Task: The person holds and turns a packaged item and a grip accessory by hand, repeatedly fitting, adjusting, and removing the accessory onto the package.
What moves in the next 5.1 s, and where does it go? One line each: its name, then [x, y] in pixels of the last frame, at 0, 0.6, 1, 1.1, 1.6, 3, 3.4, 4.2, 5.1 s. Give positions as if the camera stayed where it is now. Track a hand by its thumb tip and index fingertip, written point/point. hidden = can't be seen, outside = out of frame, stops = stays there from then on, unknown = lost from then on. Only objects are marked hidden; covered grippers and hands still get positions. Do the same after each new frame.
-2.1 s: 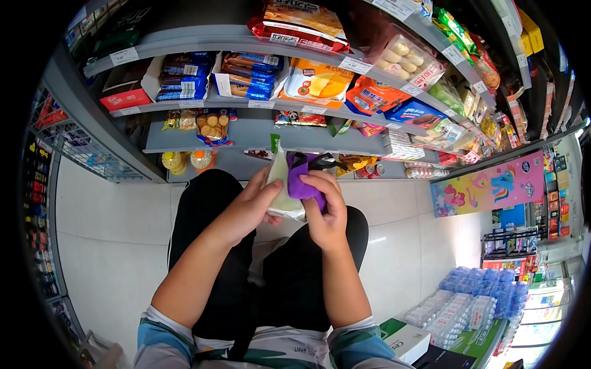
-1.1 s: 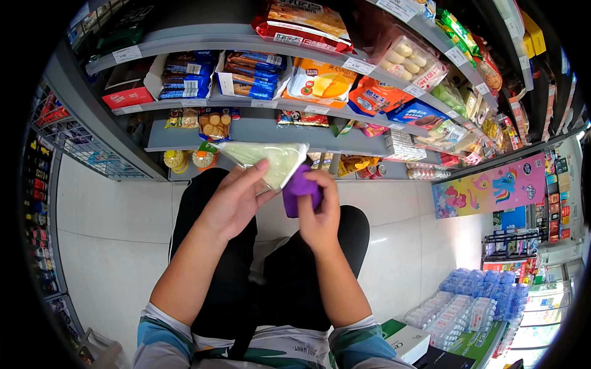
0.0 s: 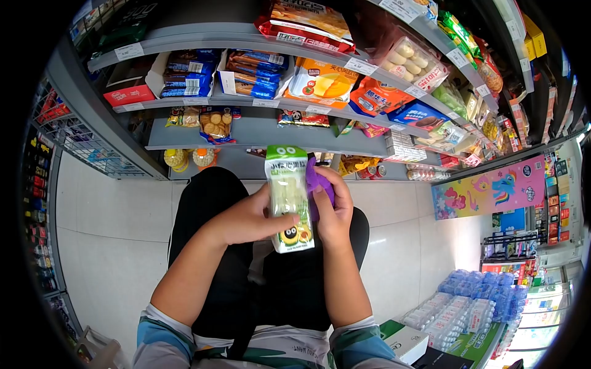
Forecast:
green triangular sandwich package: [289, 198] [275, 171] [267, 173] [265, 174] [281, 192] [273, 194] [279, 213] [256, 175] [277, 184]
purple cloth with black trim: [319, 187] [309, 211] [312, 202] [312, 202] [313, 205] [328, 204] [293, 207] [291, 191] [292, 232]
left hand: [297, 216]/[293, 182] [258, 157]/[282, 163] [259, 155]/[266, 150] [261, 155]/[265, 152] [254, 160]/[274, 156] [274, 170]/[279, 172] [271, 174]/[294, 184] [247, 158]/[273, 165] [273, 188]/[266, 159]
right hand: [314, 190]/[315, 171] [322, 186]/[312, 174] [327, 179]/[323, 169] [325, 186]/[326, 169] [305, 188]/[305, 176] [328, 216]/[347, 187] [289, 222]/[295, 202] [270, 237]/[263, 220] [272, 222]/[306, 177]

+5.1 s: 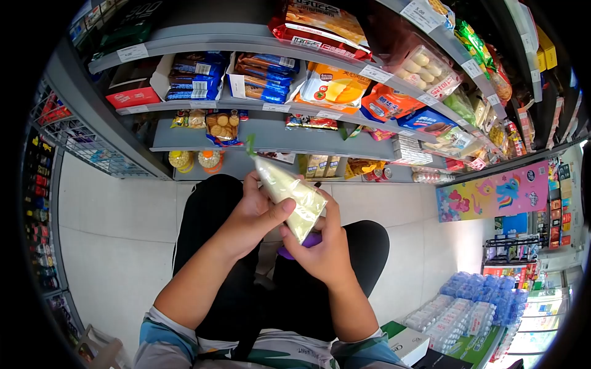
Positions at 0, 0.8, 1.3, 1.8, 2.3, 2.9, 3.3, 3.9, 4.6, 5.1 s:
green triangular sandwich package: [290, 194] [300, 182] [292, 185] [289, 185] [317, 185] [336, 196] [343, 198] stops
purple cloth with black trim: [305, 243] [304, 254] [306, 257] [306, 257] [329, 261] [350, 266] [359, 268] stops
left hand: [287, 199]/[278, 168] [295, 206]/[293, 180] [294, 201]/[286, 174] [288, 197]/[277, 167] [296, 197]/[300, 175] [329, 224]/[321, 184] [339, 223]/[331, 187] [345, 211]/[339, 185] [344, 207]/[338, 179] [343, 207]/[338, 178]
right hand: [284, 232]/[319, 187] [332, 210]/[310, 198] [315, 214]/[309, 196] [307, 223]/[306, 222] [339, 219]/[323, 228] [367, 217]/[341, 227] [376, 218]/[349, 232] [375, 216]/[348, 232] [374, 216]/[344, 232] [374, 215]/[343, 233]

